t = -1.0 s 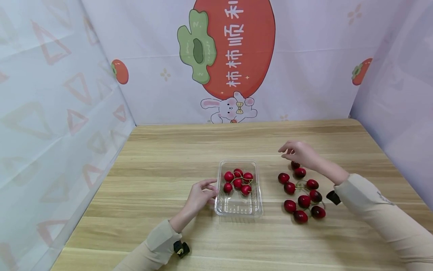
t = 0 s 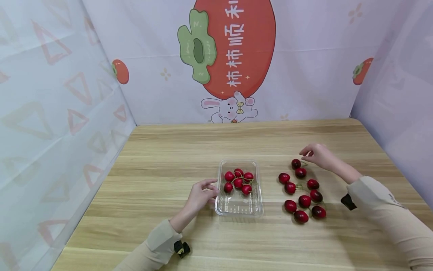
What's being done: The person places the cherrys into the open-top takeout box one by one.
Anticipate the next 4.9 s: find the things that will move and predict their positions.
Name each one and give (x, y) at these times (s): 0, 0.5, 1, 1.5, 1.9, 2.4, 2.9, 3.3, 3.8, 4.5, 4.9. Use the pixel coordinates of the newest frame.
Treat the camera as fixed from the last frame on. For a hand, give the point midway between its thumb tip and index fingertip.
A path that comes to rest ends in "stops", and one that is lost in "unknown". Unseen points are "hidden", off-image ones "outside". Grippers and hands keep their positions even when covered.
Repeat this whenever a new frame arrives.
pair of red cherries: (298, 168) (298, 168) (298, 168) (298, 168) (299, 168) (298, 168) (298, 169) (299, 170) (295, 165) (286, 164) (279, 167)

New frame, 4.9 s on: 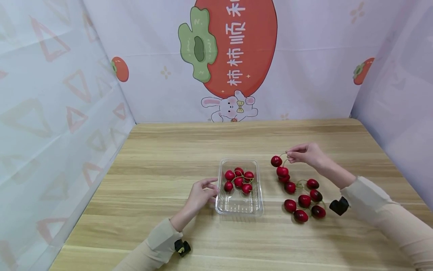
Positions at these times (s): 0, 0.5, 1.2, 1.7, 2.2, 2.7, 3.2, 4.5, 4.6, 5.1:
pair of red cherries: (279, 166) (270, 172) (257, 183) (251, 192) (249, 198) (249, 199) stops
right hand: (289, 154) (280, 159) (269, 171) (264, 179) (260, 186) (259, 188) (257, 193) (258, 188) (258, 186) (268, 180)

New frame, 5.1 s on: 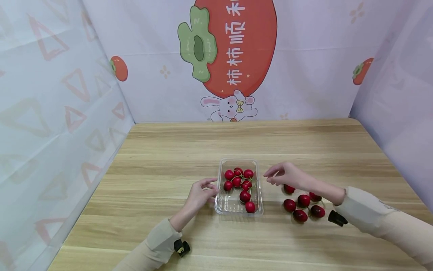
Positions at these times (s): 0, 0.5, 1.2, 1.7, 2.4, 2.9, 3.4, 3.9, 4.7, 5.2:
right hand: (268, 180) (280, 176) (296, 176) (299, 180) (298, 184) (297, 184) (299, 185) (300, 183) (300, 182) (301, 180)

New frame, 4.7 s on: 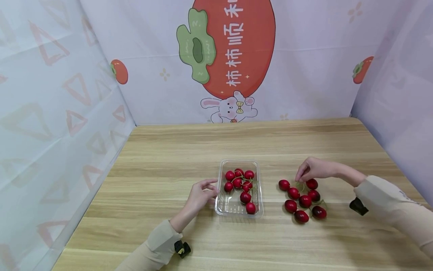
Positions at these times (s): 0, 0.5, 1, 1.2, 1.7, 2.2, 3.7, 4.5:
pair of red cherries: (313, 190) (312, 188) (306, 181) (304, 179) (293, 176) (276, 175) (238, 192) (233, 195)
right hand: (301, 183) (302, 180) (301, 173) (301, 169) (296, 164) (283, 163) (245, 180) (242, 186)

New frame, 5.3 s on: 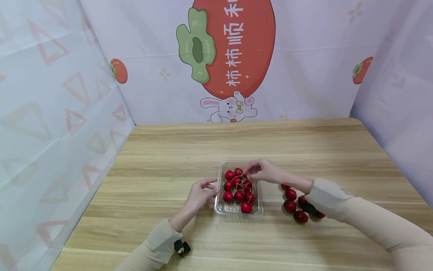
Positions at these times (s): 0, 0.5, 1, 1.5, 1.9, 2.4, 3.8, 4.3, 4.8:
right hand: (247, 177) (260, 173) (273, 174) (288, 178) (296, 182) (303, 187) (304, 191) (304, 188) (303, 185)

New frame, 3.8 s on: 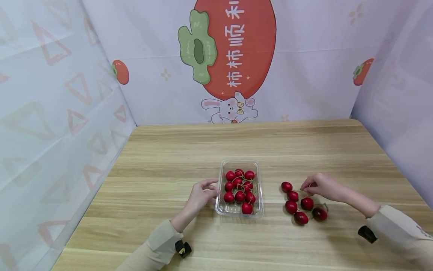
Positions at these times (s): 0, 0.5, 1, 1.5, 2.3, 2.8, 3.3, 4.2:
pair of red cherries: (290, 192) (289, 191) (288, 188) (285, 184) (276, 179) (266, 178) (253, 179) (239, 190)
right hand: (305, 192) (304, 189) (303, 186) (300, 183) (290, 177) (280, 176) (267, 176) (250, 186)

